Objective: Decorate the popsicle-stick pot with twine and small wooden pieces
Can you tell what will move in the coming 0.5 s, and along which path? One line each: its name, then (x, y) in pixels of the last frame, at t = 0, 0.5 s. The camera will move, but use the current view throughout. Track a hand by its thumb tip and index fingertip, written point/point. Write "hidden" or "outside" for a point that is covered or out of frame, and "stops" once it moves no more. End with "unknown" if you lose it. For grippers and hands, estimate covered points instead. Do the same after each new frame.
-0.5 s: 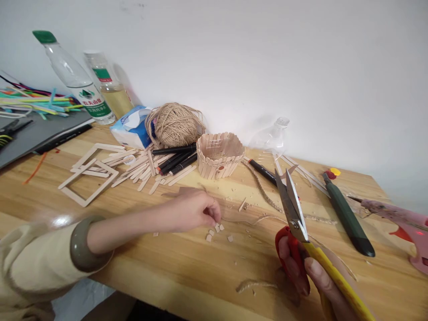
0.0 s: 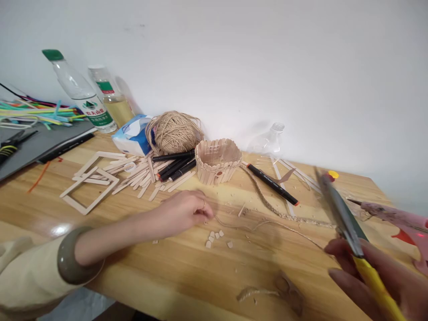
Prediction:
thin twine strand: (264, 222) (255, 225)
left hand: (207, 217)/(212, 222) (200, 196)/(202, 206)

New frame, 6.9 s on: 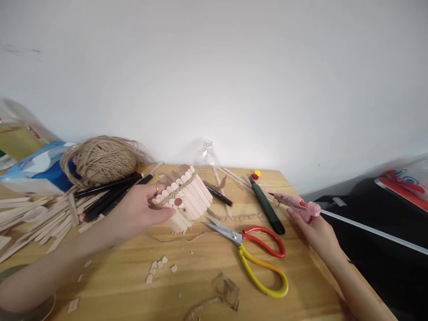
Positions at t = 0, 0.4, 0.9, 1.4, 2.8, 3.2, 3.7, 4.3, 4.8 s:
popsicle-stick pot: (183, 200) (178, 192) (165, 188) (164, 188) (168, 202) (171, 203) (171, 201) (173, 203) (173, 211)
small wooden piece: (174, 268) (174, 268) hidden hidden (181, 199) (183, 201) (183, 202) (185, 204) (180, 211)
left hand: (175, 209)/(176, 206) (173, 202)/(175, 196) (161, 194)/(164, 187) (160, 195)/(163, 189) (163, 210)/(165, 203) (165, 212)/(166, 207) (164, 214)/(163, 212) (163, 215)/(170, 206) (166, 218)/(180, 197)

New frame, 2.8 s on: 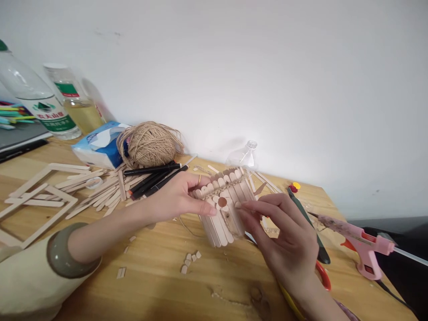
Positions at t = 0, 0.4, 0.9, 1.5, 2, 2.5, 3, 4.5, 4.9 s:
popsicle-stick pot: (225, 206) (227, 207) (228, 206) (229, 208) (226, 216) (224, 223) (219, 222) (201, 182) (209, 188)
small wooden piece: (236, 205) (238, 208) (240, 209) (240, 211) (232, 217) hidden hidden hidden hidden
small wooden piece: (198, 255) (198, 255) (198, 255) (198, 255) (198, 255) (198, 255) (198, 255) (197, 253) (223, 223)
left hand: (221, 214)/(221, 206) (222, 217)/(219, 210) (223, 219)/(218, 215) (222, 220)/(225, 210) (221, 223)/(233, 202) (226, 230)/(240, 199) (221, 226)/(239, 200) (206, 181)/(202, 163) (207, 186)/(207, 172)
right hand: (246, 211)/(242, 208) (245, 211)/(240, 210) (246, 213)/(245, 213) (244, 209)/(249, 182) (238, 212)/(242, 188) (230, 220)/(234, 192) (227, 219)/(231, 192) (202, 251)/(192, 260) (220, 223)/(218, 227)

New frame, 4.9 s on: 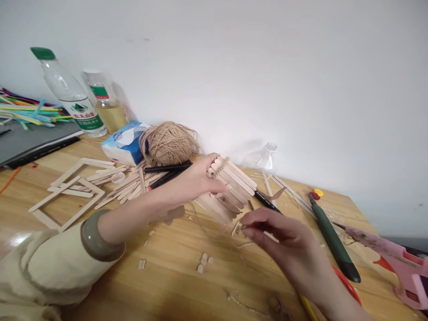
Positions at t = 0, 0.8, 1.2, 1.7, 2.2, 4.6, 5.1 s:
popsicle-stick pot: (229, 190) (236, 205) (236, 202) (237, 202) (238, 204) (226, 203) (234, 209)
small wooden piece: (241, 226) (248, 204) (248, 201) (249, 201) (250, 204) hidden hidden
left hand: (226, 188)/(227, 174) (231, 203)/(244, 180) (232, 201)/(245, 171) (234, 203)/(249, 173) (236, 204)/(248, 173) (235, 191)/(233, 183) (239, 183)/(235, 184)
right hand: (240, 226)/(238, 231) (256, 199)/(251, 201) (257, 203)/(251, 204) (258, 202)/(253, 201) (257, 206)/(253, 204) unknown

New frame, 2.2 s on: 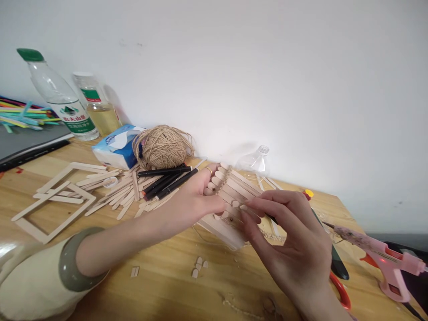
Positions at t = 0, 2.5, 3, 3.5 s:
popsicle-stick pot: (231, 207) (220, 205) (228, 212) (227, 213)
left hand: (229, 207)/(241, 176) (229, 194)/(227, 186) (233, 186)/(229, 187) (229, 192)/(228, 191)

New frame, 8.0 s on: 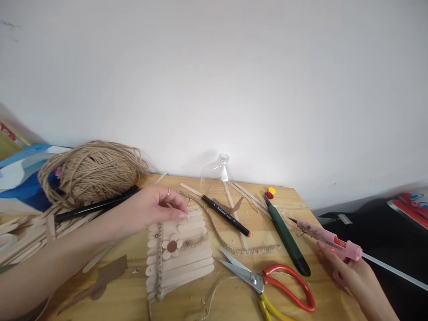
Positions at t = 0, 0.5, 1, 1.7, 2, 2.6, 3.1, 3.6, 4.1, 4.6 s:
small wooden piece: (186, 216) (184, 216) (185, 220) (186, 224) (189, 223) (181, 226) stops
left hand: (189, 214)/(185, 216) (187, 214)/(185, 214) (184, 219)/(187, 218) (187, 223)/(188, 213) (177, 210)/(181, 204) (176, 222)/(181, 213) (172, 228)/(182, 216) (173, 228)/(182, 219) (173, 229)/(182, 221) (176, 230)/(182, 220)

